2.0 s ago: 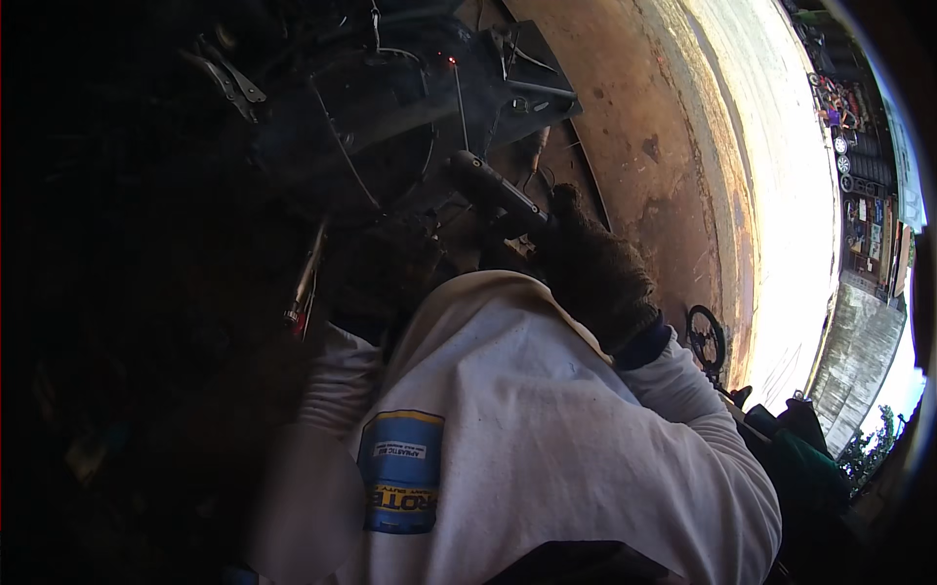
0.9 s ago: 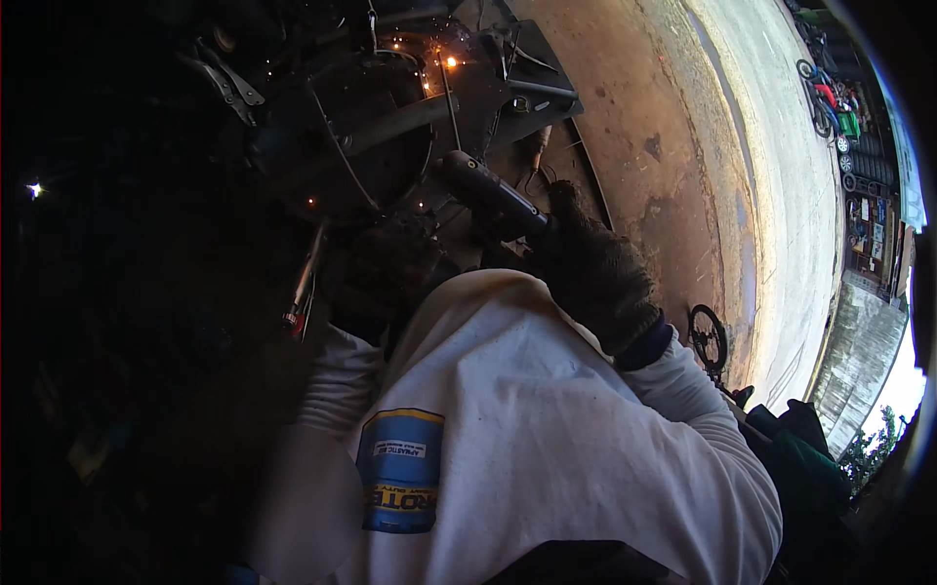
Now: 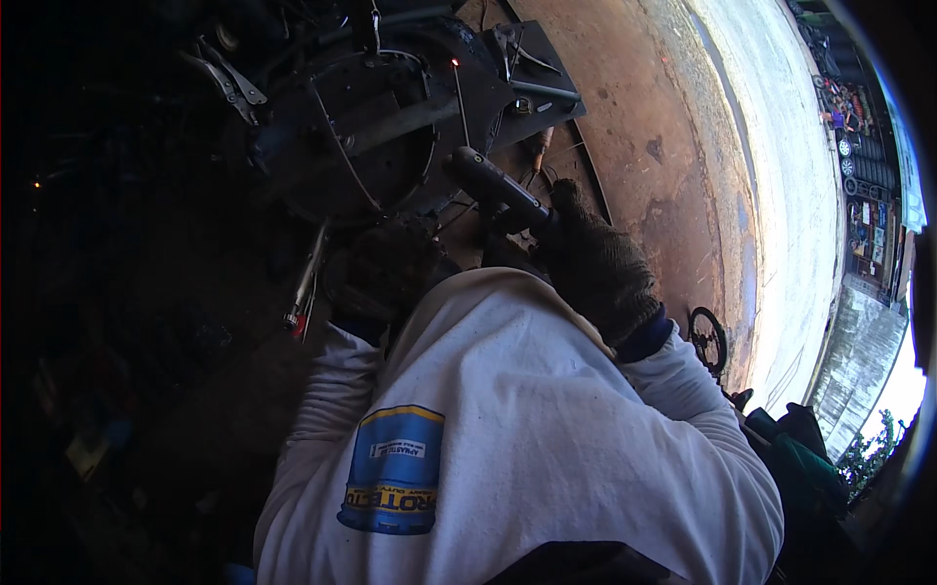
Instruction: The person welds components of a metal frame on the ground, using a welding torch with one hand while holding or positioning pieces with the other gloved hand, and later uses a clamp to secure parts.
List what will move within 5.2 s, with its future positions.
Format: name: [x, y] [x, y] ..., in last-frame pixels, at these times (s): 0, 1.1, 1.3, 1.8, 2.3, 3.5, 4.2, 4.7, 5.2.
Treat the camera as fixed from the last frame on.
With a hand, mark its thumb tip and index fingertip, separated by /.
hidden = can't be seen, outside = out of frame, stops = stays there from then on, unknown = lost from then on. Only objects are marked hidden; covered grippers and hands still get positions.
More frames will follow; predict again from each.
black welding electrode holder: [501, 187] [493, 177] [490, 170] [482, 163] [483, 160] outside outside hidden hidden
left hand: [430, 252]/[426, 232] [423, 254]/[419, 235] [423, 253]/[419, 232] [429, 247]/[427, 223] [427, 248]/[426, 222] [426, 245]/[410, 230] [474, 245]/[468, 240] [532, 101]/[523, 72] [547, 96]/[533, 70]
right hand: [544, 242]/[554, 206] [541, 239]/[549, 199] [535, 235]/[543, 187] [527, 222]/[539, 185] [527, 218]/[542, 178] unknown

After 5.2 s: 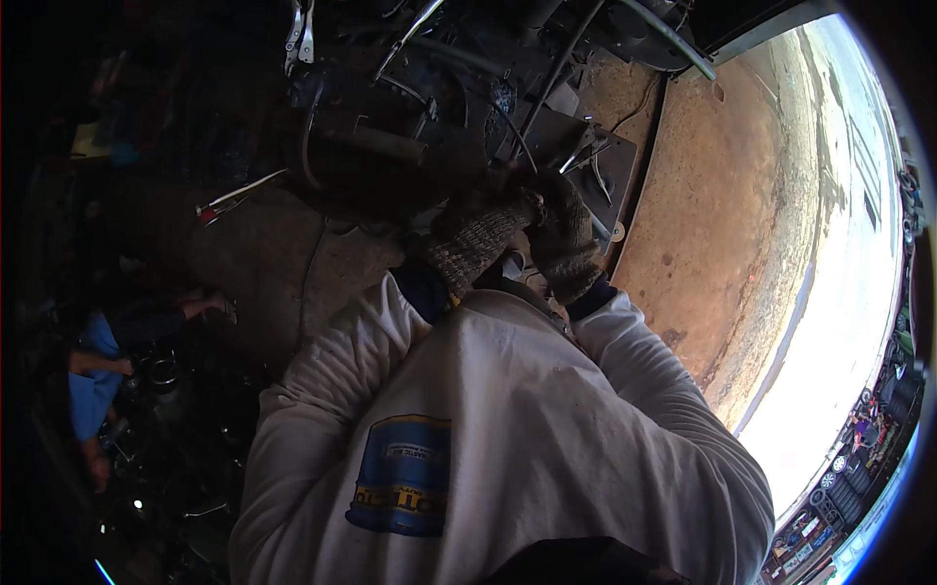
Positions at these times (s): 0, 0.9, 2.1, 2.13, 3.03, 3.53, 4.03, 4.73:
short curved metal strip: [514, 135] [508, 114] hidden hidden [489, 105] [490, 109] [488, 107] [482, 108]
left hand: [520, 205]/[532, 175] [384, 242]/[387, 226] [385, 252]/[385, 232] [385, 252]/[384, 232] [385, 229]/[384, 202] stops
right hand: [532, 198]/[536, 170] [506, 168]/[503, 162] [487, 143]/[491, 138] [488, 144]/[493, 139] [490, 156]/[508, 137] [487, 160]/[506, 138] [488, 161]/[505, 136] [480, 169]/[493, 140]

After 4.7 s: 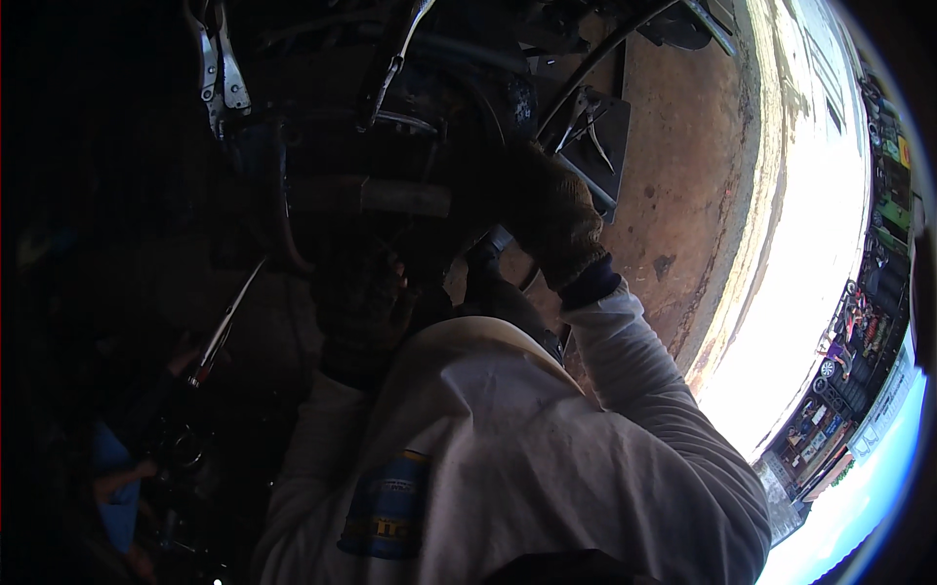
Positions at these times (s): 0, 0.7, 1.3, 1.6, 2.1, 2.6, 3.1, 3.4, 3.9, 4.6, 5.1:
short curved metal strip: [489, 111] [488, 120] hidden hidden hidden hidden [512, 111] [532, 132] [556, 159] [579, 186] [610, 190]
left hand: [407, 282]/[398, 261] [404, 281]/[398, 255] [408, 283]/[403, 247] [411, 289]/[400, 249] [419, 291]/[403, 258] [423, 289]/[414, 248] [416, 268]/[403, 236] [414, 268]/[397, 240] [406, 259]/[389, 229] [457, 74]/[409, 39] [406, 79]/[391, 61]
right hand: [503, 189]/[510, 150] [512, 204]/[493, 184] [510, 183]/[490, 142] [484, 185]/[462, 142] [472, 195]/[443, 149] [436, 220]/[425, 151] [525, 171]/[554, 110] [517, 136]/[514, 101] [525, 151]/[516, 127] [580, 237]/[576, 222] [603, 248]/[604, 233]

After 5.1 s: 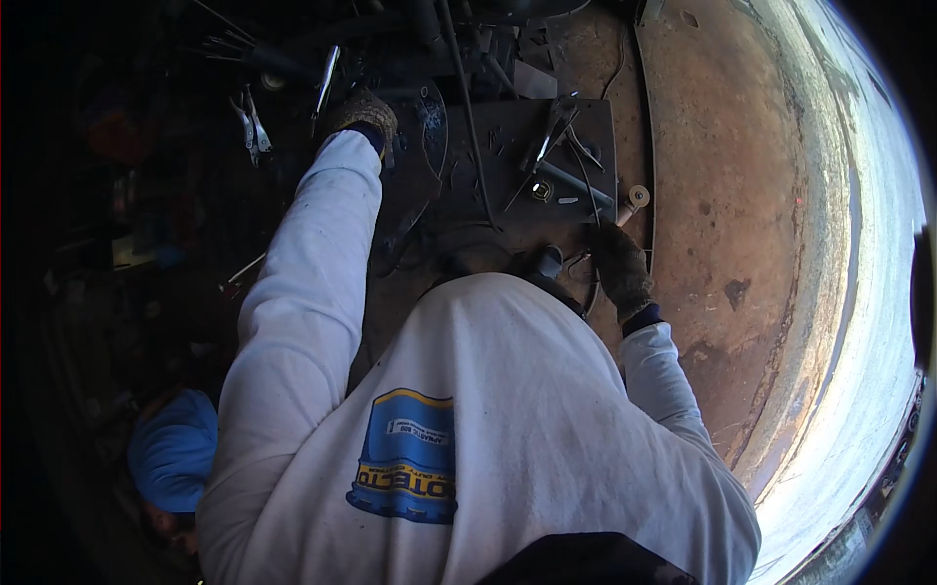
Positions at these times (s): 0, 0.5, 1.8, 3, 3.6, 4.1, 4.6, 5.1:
short curved metal strip: [587, 181] [504, 169] [379, 104] hidden [370, 130] [349, 131] [357, 118] [358, 122]
left hand: [376, 124]/[371, 115] [370, 119]/[357, 119] [363, 259]/[358, 244] [362, 258]/[360, 244] [384, 248]/[375, 221] [396, 250]/[391, 225] [395, 250]/[386, 222] [395, 248]/[387, 219]
right hand: [592, 241]/[594, 227] [536, 233]/[532, 205] [409, 129]/[401, 109] [426, 91]/[421, 78] [394, 134]/[393, 119] [365, 114]/[374, 107] [384, 121]/[396, 110] [387, 121]/[387, 110]

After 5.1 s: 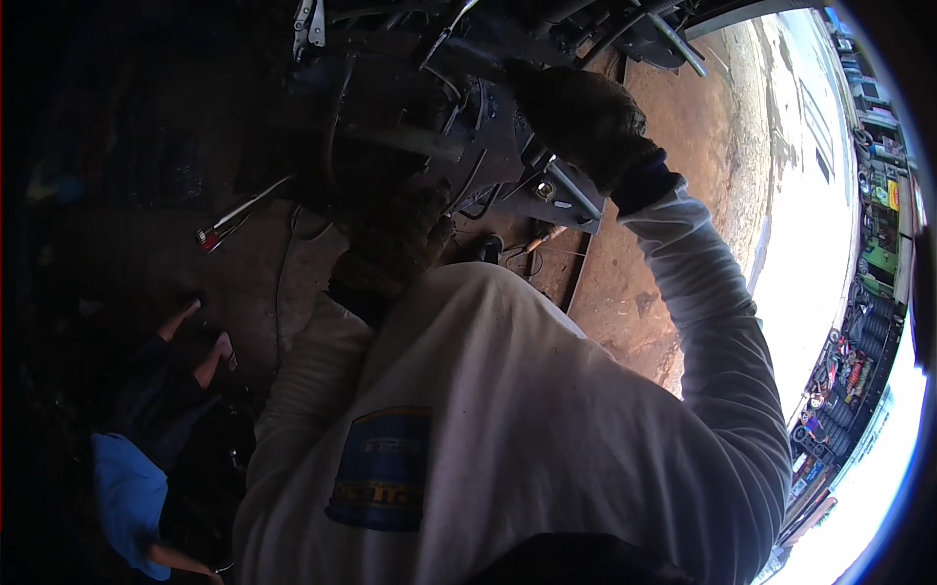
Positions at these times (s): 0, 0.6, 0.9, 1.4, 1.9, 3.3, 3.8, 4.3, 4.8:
short curved metal strip: [483, 67] [489, 77] [502, 96] [490, 76] [509, 74] [561, 165] [468, 80] [523, 136] [498, 83]
thin welding rod stub: hidden hidden hidden hidden hidden [460, 179] [465, 186] [472, 197] [470, 192]
right hand: [530, 89]/[522, 74] [534, 96]/[525, 83] [535, 102]/[527, 88] [530, 104]/[526, 89] [537, 123]/[537, 109] [565, 204]/[573, 180] [505, 114]/[498, 99] [565, 158]/[559, 131] [530, 124]/[518, 101]

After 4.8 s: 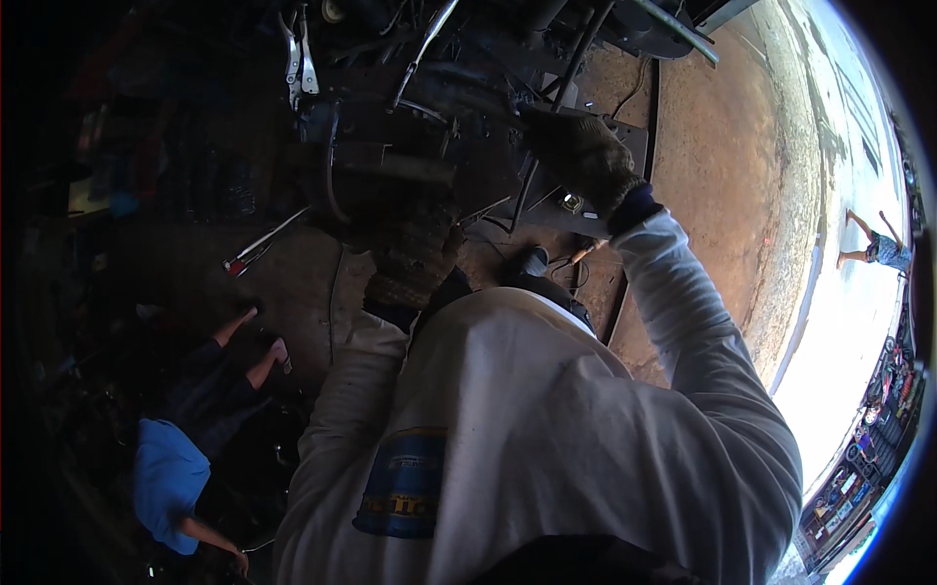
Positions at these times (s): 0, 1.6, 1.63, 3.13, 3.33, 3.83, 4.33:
short curved metal strip: [490, 102] [511, 84] [499, 70] hidden hidden [580, 98] [621, 238]
thin welding rod stub: [485, 211] [482, 216] [478, 216] [338, 267] [325, 210] [309, 37] [278, 76]
left hand: [445, 235]/[444, 209] [443, 246]/[441, 226] [440, 246]/[437, 227] [340, 296]/[335, 283] [300, 271]/[303, 267] [297, 54]/[297, 42] [363, 7]/[355, 10]
right hand: [526, 139]/[514, 118] [533, 135]/[531, 121] [526, 118]/[524, 103] [527, 70]/[528, 56] [532, 61]/[534, 55] [549, 126]/[578, 95] [594, 259]/[603, 240]

